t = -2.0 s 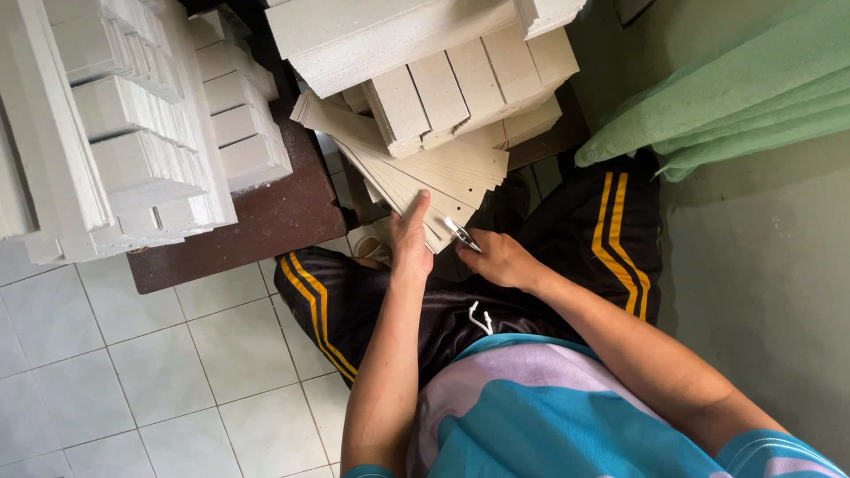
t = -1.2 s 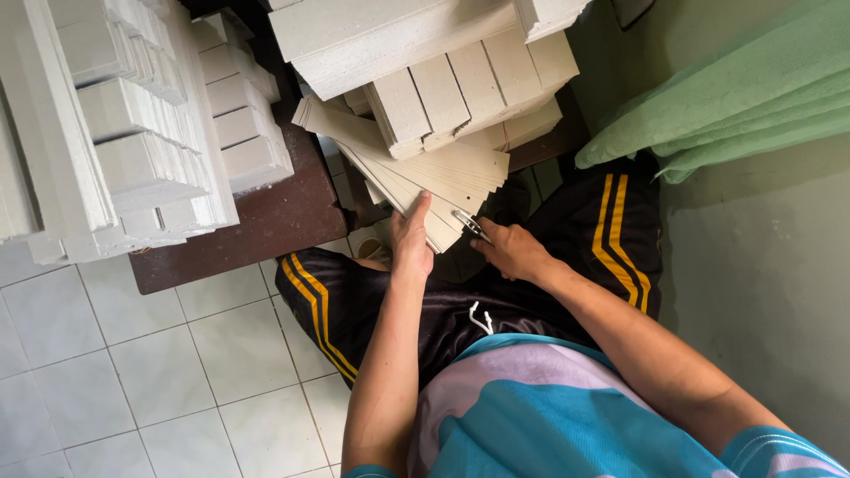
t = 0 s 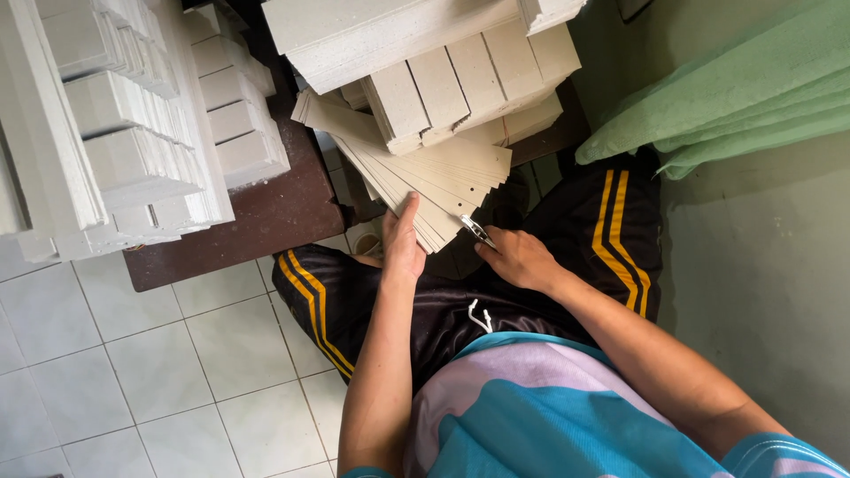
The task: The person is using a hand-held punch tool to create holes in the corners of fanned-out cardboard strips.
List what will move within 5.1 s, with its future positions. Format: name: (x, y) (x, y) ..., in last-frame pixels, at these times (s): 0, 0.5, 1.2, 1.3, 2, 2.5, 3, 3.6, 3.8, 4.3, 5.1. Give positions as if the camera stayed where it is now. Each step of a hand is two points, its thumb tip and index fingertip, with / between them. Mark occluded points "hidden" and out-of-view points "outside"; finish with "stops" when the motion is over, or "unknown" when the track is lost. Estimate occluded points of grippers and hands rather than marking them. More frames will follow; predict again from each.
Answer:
right hand: (479, 248)/(492, 256) (461, 254)/(469, 252) (476, 236)/(487, 224) (478, 235)/(485, 222) (476, 254)/(487, 264) (456, 257)/(463, 257) (472, 242)/(477, 235) (476, 246)/(488, 248) (476, 246)/(488, 254) (462, 249)/(472, 258) (473, 239)/(481, 227)

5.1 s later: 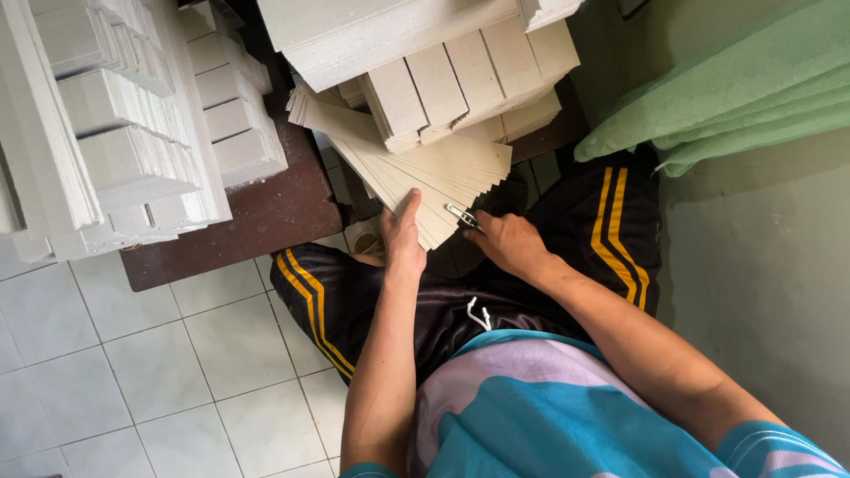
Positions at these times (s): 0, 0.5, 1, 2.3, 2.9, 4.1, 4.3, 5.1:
metal hand-held hole punch: (469, 220) (471, 241) (458, 239) (469, 237) (462, 235) (456, 241) (457, 240) (473, 229)
left hand: (420, 192)/(407, 189) (418, 197)/(402, 197) (419, 190)/(405, 186) (411, 190)/(401, 188) (413, 192)/(404, 185) (418, 192)/(405, 190) (420, 191)/(408, 187) (393, 184)/(403, 182)
right hand: (472, 237)/(480, 224) (468, 251)/(478, 259) (446, 260)/(457, 259) (466, 251)/(482, 261) (455, 254)/(458, 250) (452, 256)/(459, 264) (450, 262)/(453, 259) (475, 245)/(481, 247)

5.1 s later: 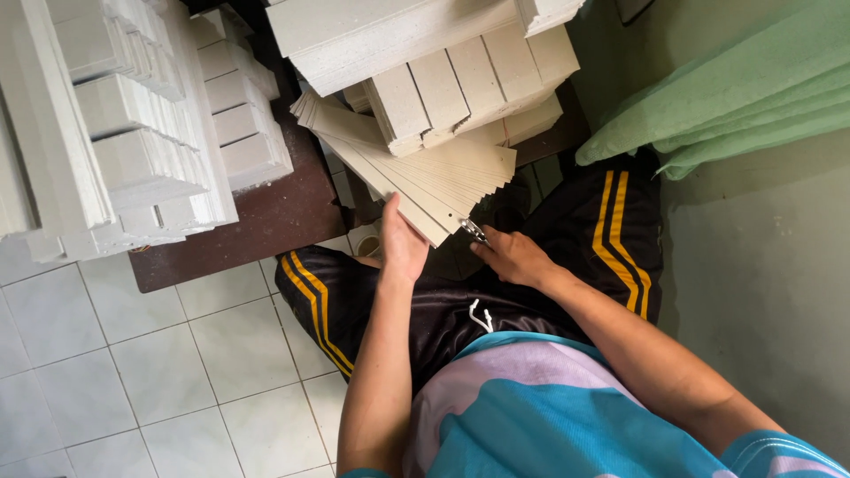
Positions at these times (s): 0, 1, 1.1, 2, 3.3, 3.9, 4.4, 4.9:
metal hand-held hole punch: (475, 232) (471, 236) (467, 241) (461, 237) (455, 242) (463, 234) (462, 234) (466, 243)
left hand: (396, 187)/(405, 186) (406, 202)/(401, 200) (408, 200)/(401, 199) (416, 198)/(410, 198) stops
right hand: (477, 248)/(483, 250) (475, 250)/(481, 254) (467, 257)/(477, 259) (458, 255)/(459, 251) (451, 257)/(460, 265) (460, 249)/(467, 244) (460, 252)/(477, 257) (465, 255)/(478, 261)

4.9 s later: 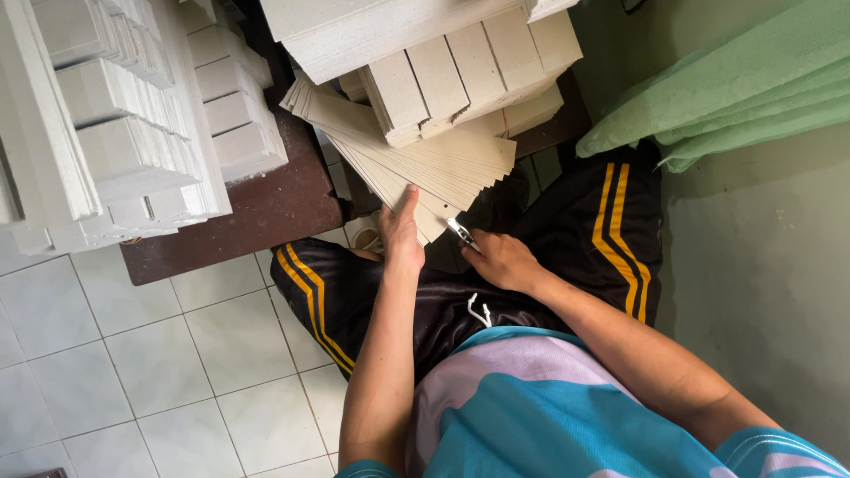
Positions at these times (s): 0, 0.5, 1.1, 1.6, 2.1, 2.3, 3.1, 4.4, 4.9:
metal hand-held hole punch: (465, 236) (451, 237) (463, 222) (467, 227) (463, 235) (455, 232) (461, 218) (456, 229) (460, 224)
left hand: (414, 191)/(403, 193) (416, 192)/(405, 191) (419, 192)/(409, 192) (398, 185)/(401, 179) (405, 193)/(402, 191) (406, 193)/(402, 192) (414, 194)/(405, 192) stops
right hand: (464, 249)/(476, 255) (445, 254)/(450, 256) (463, 240)/(476, 230) (466, 242)/(479, 244) (459, 249)/(467, 257) (452, 249)/(458, 256) (464, 236)/(476, 227) (452, 251)/(451, 248) (463, 242)/(465, 238)

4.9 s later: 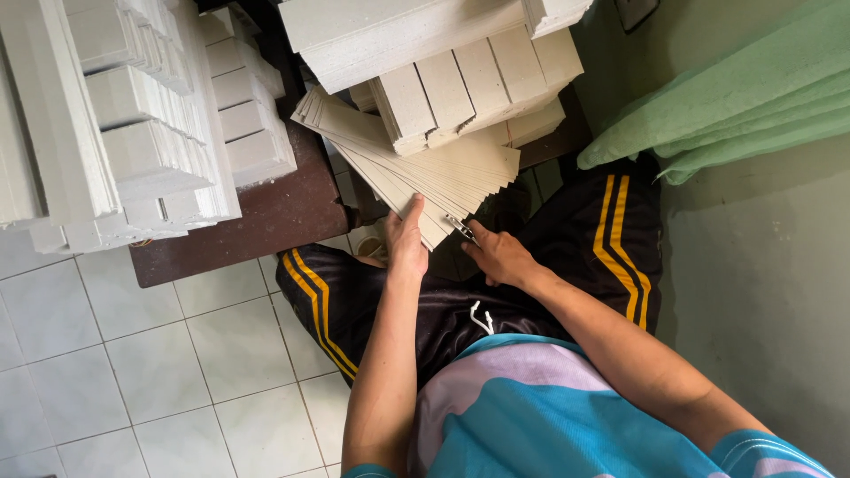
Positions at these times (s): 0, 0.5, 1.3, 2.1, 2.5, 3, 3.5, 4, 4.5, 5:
right hand: (466, 249)/(468, 245) (469, 248)/(481, 252) (448, 260)/(453, 254) (456, 249)/(462, 243) (463, 252)/(467, 244) (448, 256)/(455, 264) (450, 258)/(450, 255) (462, 250)/(469, 232) (448, 258)/(455, 266) (447, 260)/(450, 255)

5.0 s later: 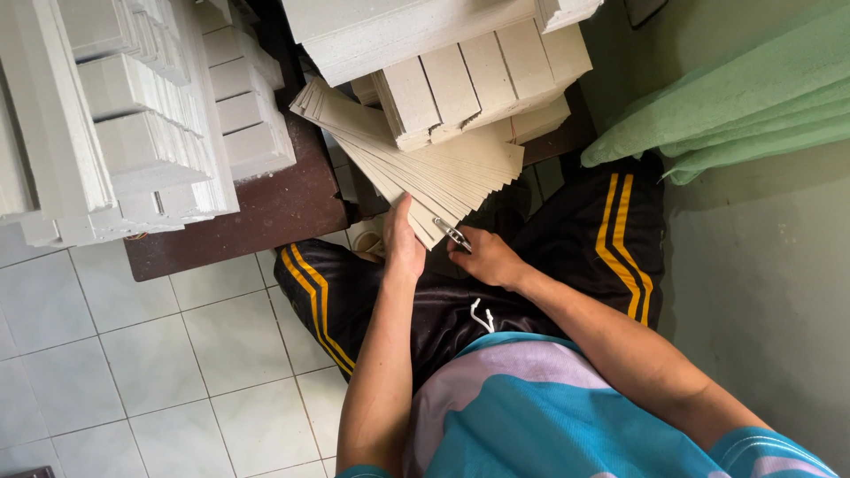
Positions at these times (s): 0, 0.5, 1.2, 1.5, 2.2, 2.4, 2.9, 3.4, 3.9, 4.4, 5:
left hand: (411, 192)/(412, 188) (415, 191)/(414, 190) (402, 209)/(402, 209) (402, 208)/(402, 208) (413, 198)/(409, 198) (409, 204)/(403, 205) (415, 198)/(408, 202) (415, 191)/(409, 190) (408, 206)/(406, 203) (399, 194)/(408, 188) (399, 199)/(403, 196)
right hand: (448, 257)/(451, 252) (470, 249)/(472, 246) (462, 254)/(475, 262) (451, 252)/(467, 260) (463, 247)/(473, 237) (464, 247)/(467, 232) (450, 256)/(460, 256) (444, 262)/(448, 255) (460, 248)/(471, 242) (464, 252)/(476, 251) (451, 254)/(463, 264)

